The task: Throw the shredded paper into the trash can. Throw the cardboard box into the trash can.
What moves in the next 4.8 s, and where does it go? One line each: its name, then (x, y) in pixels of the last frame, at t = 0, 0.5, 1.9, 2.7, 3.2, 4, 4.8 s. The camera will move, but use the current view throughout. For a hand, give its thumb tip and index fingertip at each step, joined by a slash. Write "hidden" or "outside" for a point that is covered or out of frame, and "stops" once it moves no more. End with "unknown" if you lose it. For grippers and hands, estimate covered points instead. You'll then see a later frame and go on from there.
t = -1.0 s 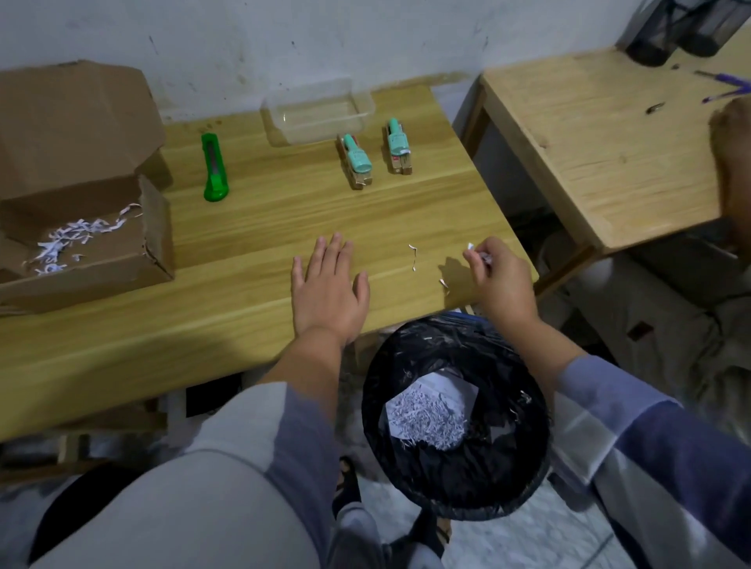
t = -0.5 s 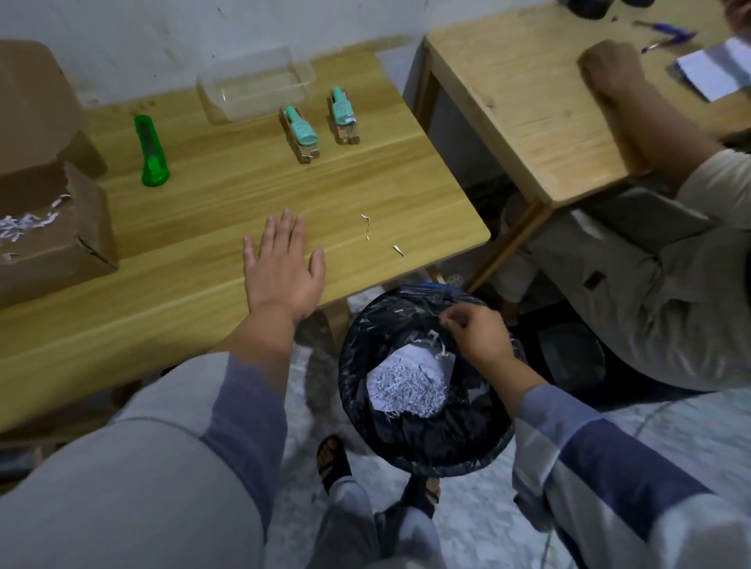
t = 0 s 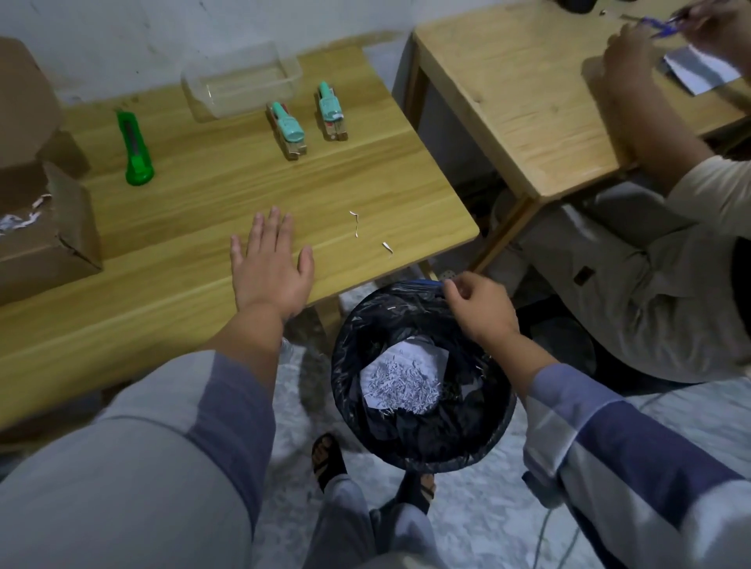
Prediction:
open cardboard box: (33, 199) (33, 199) (33, 199) (33, 199) (40, 213) (148, 197) (481, 293)
left hand: (305, 245)/(284, 212) (305, 243)/(285, 211) (306, 245)/(286, 215) outside outside outside (452, 312)/(445, 271)
right hand: (447, 277)/(448, 291) (367, 243)/(343, 221) (457, 286)/(447, 283) (84, 188)/(77, 185) (30, 193)/(16, 137) (157, 172)/(122, 112) (590, 328)/(582, 268)

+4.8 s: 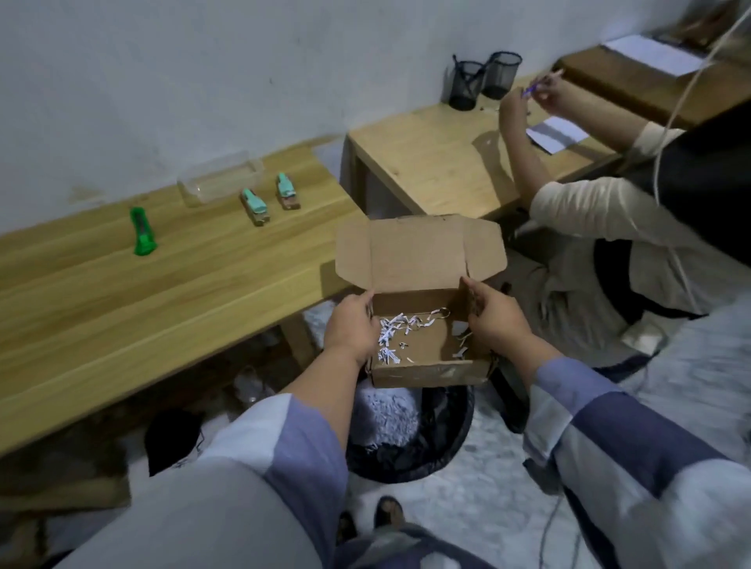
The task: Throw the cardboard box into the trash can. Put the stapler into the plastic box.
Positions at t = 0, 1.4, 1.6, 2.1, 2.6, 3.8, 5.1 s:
open cardboard box: (422, 314) (393, 423) (393, 417) (387, 414) (387, 414) hidden hidden
teal stapler: (255, 206) (255, 206) (255, 206) (255, 206) (255, 206) (274, 192) (218, 189)
teal stapler: (286, 191) (286, 191) (286, 191) (286, 191) (286, 191) (286, 183) (212, 179)
left hand: (375, 315)/(370, 288) (384, 417)/(378, 417) (377, 397)/(376, 399) (279, 320)/(270, 313) (164, 256)/(166, 248) (218, 186)/(177, 175) (211, 180)/(180, 168)
right hand: (476, 314)/(465, 274) (404, 403)/(401, 396) (405, 383)/(404, 384) (343, 288)/(340, 282) (240, 233)/(248, 223) (266, 197)/(292, 178) (217, 192)/(206, 175)

